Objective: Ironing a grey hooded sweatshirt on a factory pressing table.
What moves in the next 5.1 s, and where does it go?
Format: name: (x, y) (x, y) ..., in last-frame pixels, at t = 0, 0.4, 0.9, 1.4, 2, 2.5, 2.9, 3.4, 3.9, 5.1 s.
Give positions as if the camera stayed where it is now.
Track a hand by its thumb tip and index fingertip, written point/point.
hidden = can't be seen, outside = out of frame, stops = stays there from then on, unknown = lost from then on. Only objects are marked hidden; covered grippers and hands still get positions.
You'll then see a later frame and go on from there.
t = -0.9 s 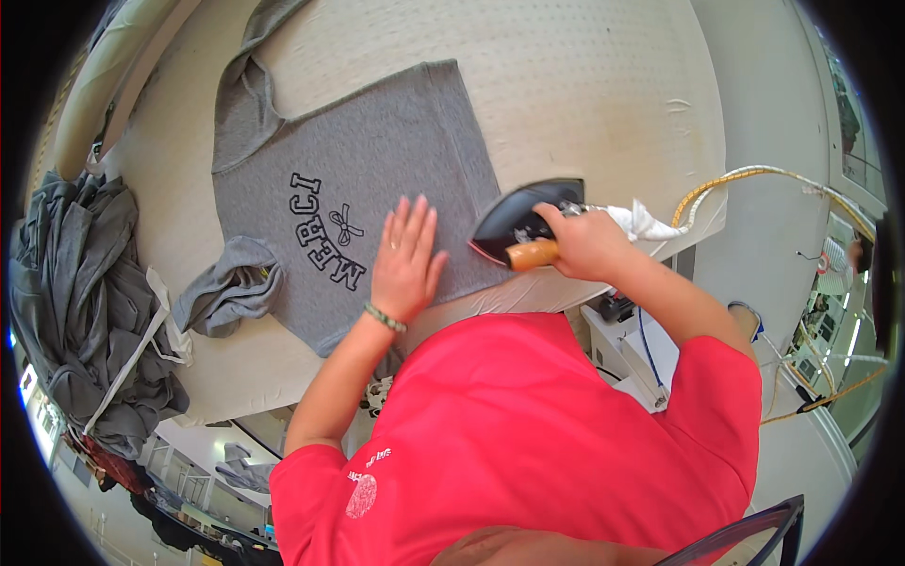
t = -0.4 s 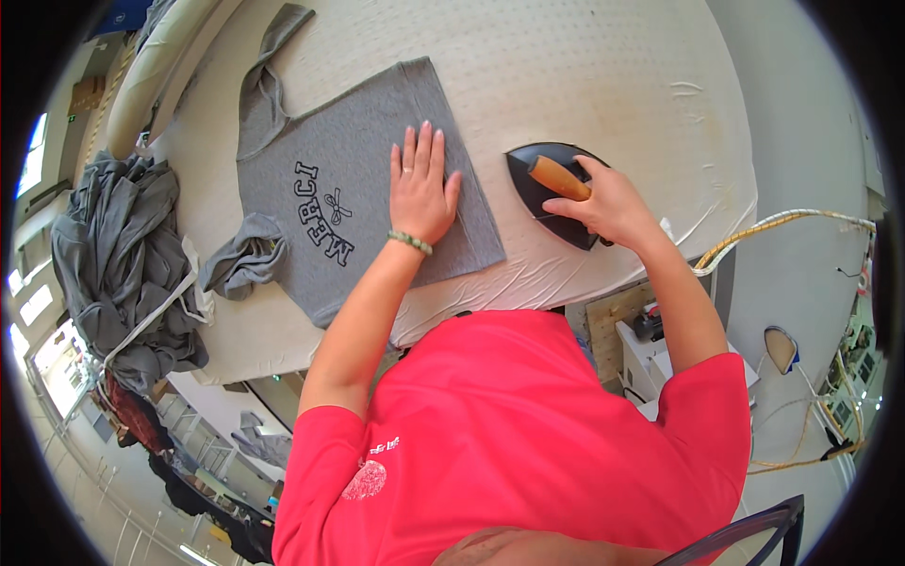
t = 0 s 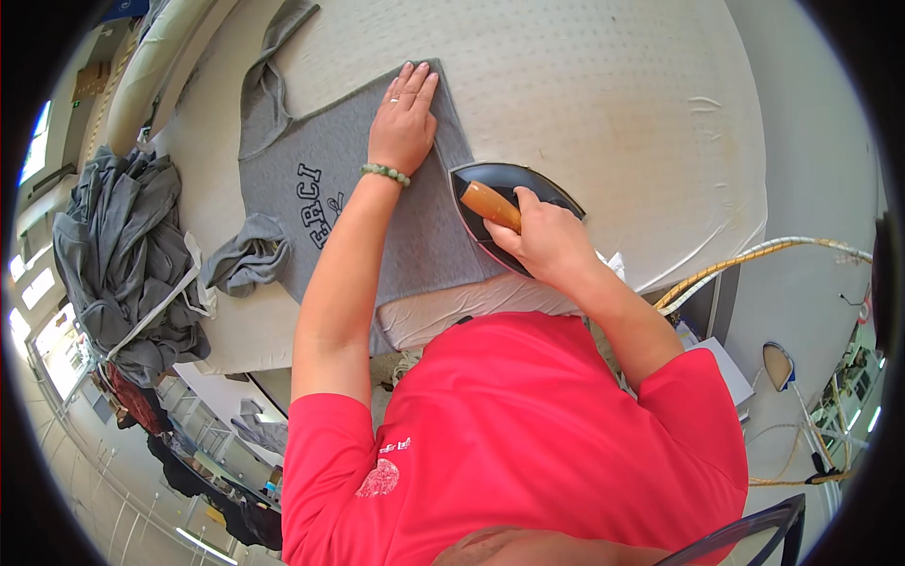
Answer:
black steam iron with wooden handle: (512, 215) (457, 99) (598, 156) (602, 142) (598, 141) (598, 144) (598, 143) stops
grey MERCI hooded sweatshirt: (346, 184) (351, 197) (351, 214) stops
left hand: (430, 102)/(431, 71) (461, 209)/(437, 163) (312, 313)/(301, 308) outside outside outside outside outside outside outside
right hand: (492, 225)/(523, 195) (439, 68)/(479, 80) (602, 145)/(611, 120) (614, 121)/(624, 106) (614, 120)/(619, 103) stops

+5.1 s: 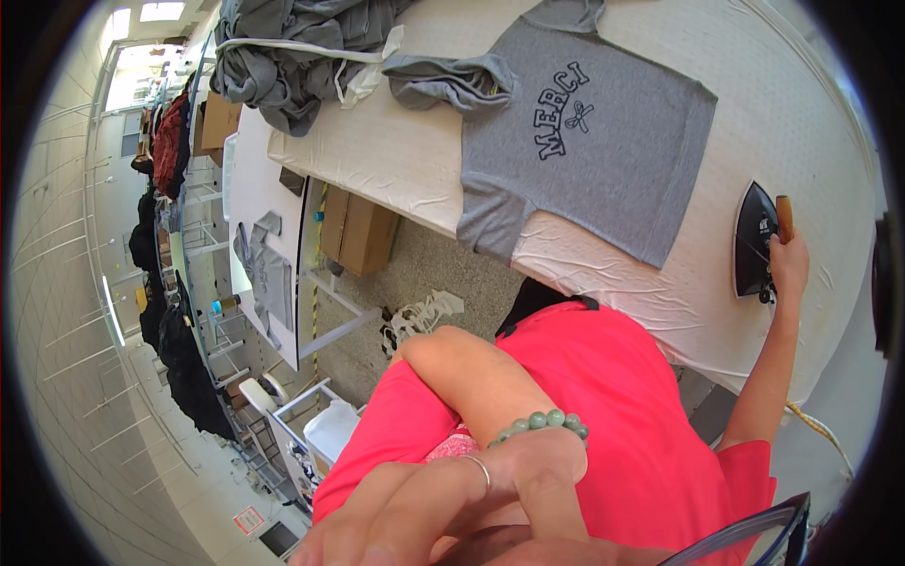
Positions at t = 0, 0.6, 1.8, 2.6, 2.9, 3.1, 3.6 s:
black steam iron with wooden handle: (758, 241) (756, 240) (730, 267) hidden hidden hidden hidden
grey MERCI hooded sweatshirt: (587, 129) (587, 129) (585, 130) (437, 195) (271, 232) (227, 255) (210, 304)
left hand: outside outside/(300, 565) (468, 247)/(472, 244) (426, 268)/(423, 269) (275, 317)/(276, 320) (238, 356)/(239, 359) (245, 395)/(246, 398)
right hand: (776, 235)/(782, 231) (776, 235)/(781, 231) (542, 32)/(526, 23) (482, 73)/(499, 72) (246, 72)/(252, 73) (196, 159)/(199, 159) (212, 243)/(214, 244)

